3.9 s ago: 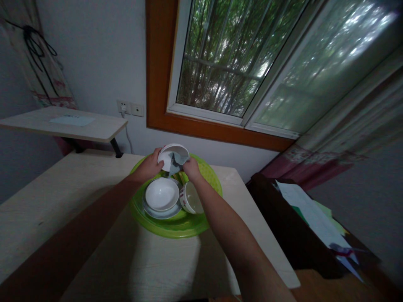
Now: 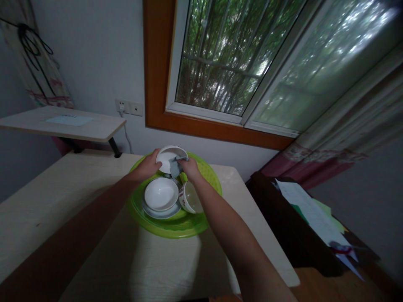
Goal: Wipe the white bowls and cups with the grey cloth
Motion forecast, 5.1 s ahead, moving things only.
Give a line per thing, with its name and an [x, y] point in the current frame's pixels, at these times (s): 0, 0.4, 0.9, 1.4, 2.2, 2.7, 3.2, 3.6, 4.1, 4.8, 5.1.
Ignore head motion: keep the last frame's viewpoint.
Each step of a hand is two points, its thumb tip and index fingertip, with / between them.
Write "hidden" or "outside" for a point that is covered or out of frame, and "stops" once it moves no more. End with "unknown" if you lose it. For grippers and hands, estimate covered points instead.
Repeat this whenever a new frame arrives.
grey cloth: [176, 167] [178, 168] [176, 166] [176, 168] [176, 168] [177, 165] [176, 168] [178, 165] [177, 164] [177, 162] [186, 155]
right hand: [179, 161]/[177, 161] [183, 163]/[177, 156] [179, 160]/[177, 159] [181, 163]/[175, 155] [181, 164]/[175, 157] [181, 160]/[177, 156] [181, 163]/[175, 154] [182, 162]/[177, 155] [182, 162]/[175, 156] [181, 163]/[175, 151] [189, 158]/[185, 147]

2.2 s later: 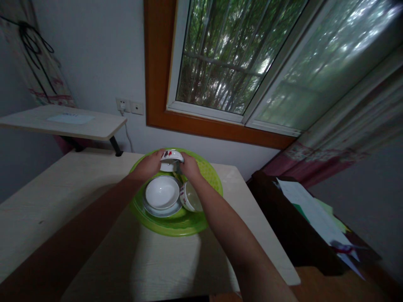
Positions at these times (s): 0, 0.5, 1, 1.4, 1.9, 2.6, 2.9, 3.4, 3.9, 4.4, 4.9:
grey cloth: [176, 167] [178, 164] [177, 167] [178, 164] [178, 163] [178, 161] [186, 153] [190, 155] [189, 156] [189, 156] [190, 153]
white bowl with red pattern: [171, 160] [172, 158] [170, 161] [171, 161] [171, 162] [169, 162] [168, 162] [168, 163] [169, 164] [173, 166] [194, 172]
right hand: [181, 162]/[175, 156] [182, 159]/[178, 155] [182, 162]/[176, 153] [183, 161]/[178, 154] [183, 161]/[176, 154] [182, 162]/[176, 150] [190, 156]/[186, 146] [195, 153]/[191, 149] stops

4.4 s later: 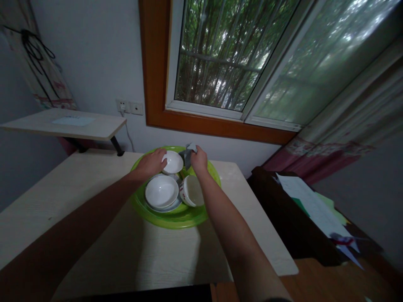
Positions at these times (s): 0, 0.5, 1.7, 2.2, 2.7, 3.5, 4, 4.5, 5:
grey cloth: [188, 154] [189, 150] [201, 144] [177, 161] [164, 164] [167, 158] [163, 164] [166, 160] [174, 159]
white bowl with red pattern: [172, 163] [188, 173] stops
white bowl with red pattern: [192, 190] [192, 190] hidden [168, 164] [167, 162] [167, 159] [167, 157] stops
left hand: [166, 160]/[166, 155] [191, 185]/[183, 188] unknown
right hand: [194, 152]/[190, 149] [195, 151]/[192, 148] [209, 139]/[205, 138] [177, 151]/[184, 142] [166, 164]/[170, 169] [163, 181]/[166, 168] [158, 177]/[155, 159] [169, 167]/[166, 161] [182, 152]/[181, 154]

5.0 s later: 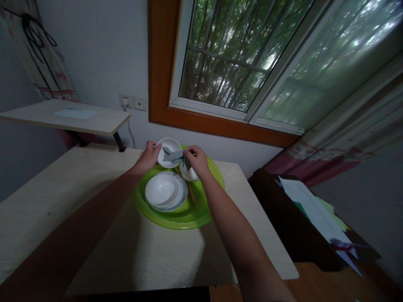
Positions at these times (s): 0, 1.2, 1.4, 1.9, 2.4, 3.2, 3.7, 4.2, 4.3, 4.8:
grey cloth: [178, 158] [187, 163] [185, 164] [185, 164] [183, 158] [183, 165] [184, 163] [186, 165] stops
white bowl with red pattern: [169, 153] [171, 157] [171, 156] [171, 154] [171, 155] [176, 159] [173, 159] [175, 165] stops
left hand: [161, 144]/[157, 145] [165, 147]/[163, 149] [164, 146]/[162, 148] [163, 145]/[161, 145] [164, 146]/[161, 147] [170, 155]/[168, 149] [166, 152]/[166, 152] [170, 155]/[171, 156] stops
right hand: [186, 151]/[185, 153] [195, 145]/[189, 150] [186, 152]/[187, 148] [185, 150]/[188, 153] [187, 148]/[185, 152] [183, 151]/[186, 161] [187, 147]/[199, 144] [190, 149]/[199, 147] [190, 149]/[198, 148] [190, 149]/[197, 150]

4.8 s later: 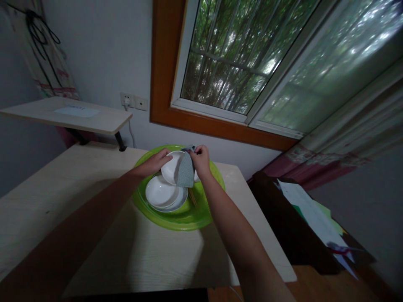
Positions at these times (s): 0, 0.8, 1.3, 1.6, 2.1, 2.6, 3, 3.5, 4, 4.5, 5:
white bowl with red pattern: [174, 167] [175, 159] [177, 162] [180, 156] stops
left hand: [173, 156]/[173, 157] [168, 152]/[168, 150] [170, 156]/[174, 148] [171, 162]/[172, 147] [165, 159]/[173, 143] [166, 158]/[170, 145] [166, 157]/[171, 144] [165, 158]/[169, 149] [168, 156]/[168, 141] [165, 159]/[172, 146] [170, 159]/[171, 145]
right hand: [190, 150]/[197, 151] [182, 160]/[181, 160] [183, 154]/[183, 156] [186, 153]/[185, 156] [187, 157]/[184, 151] [184, 155]/[184, 156] [188, 155]/[186, 150] [184, 156]/[183, 157] [185, 153]/[183, 153] [185, 154]/[185, 153] [188, 153]/[187, 152]

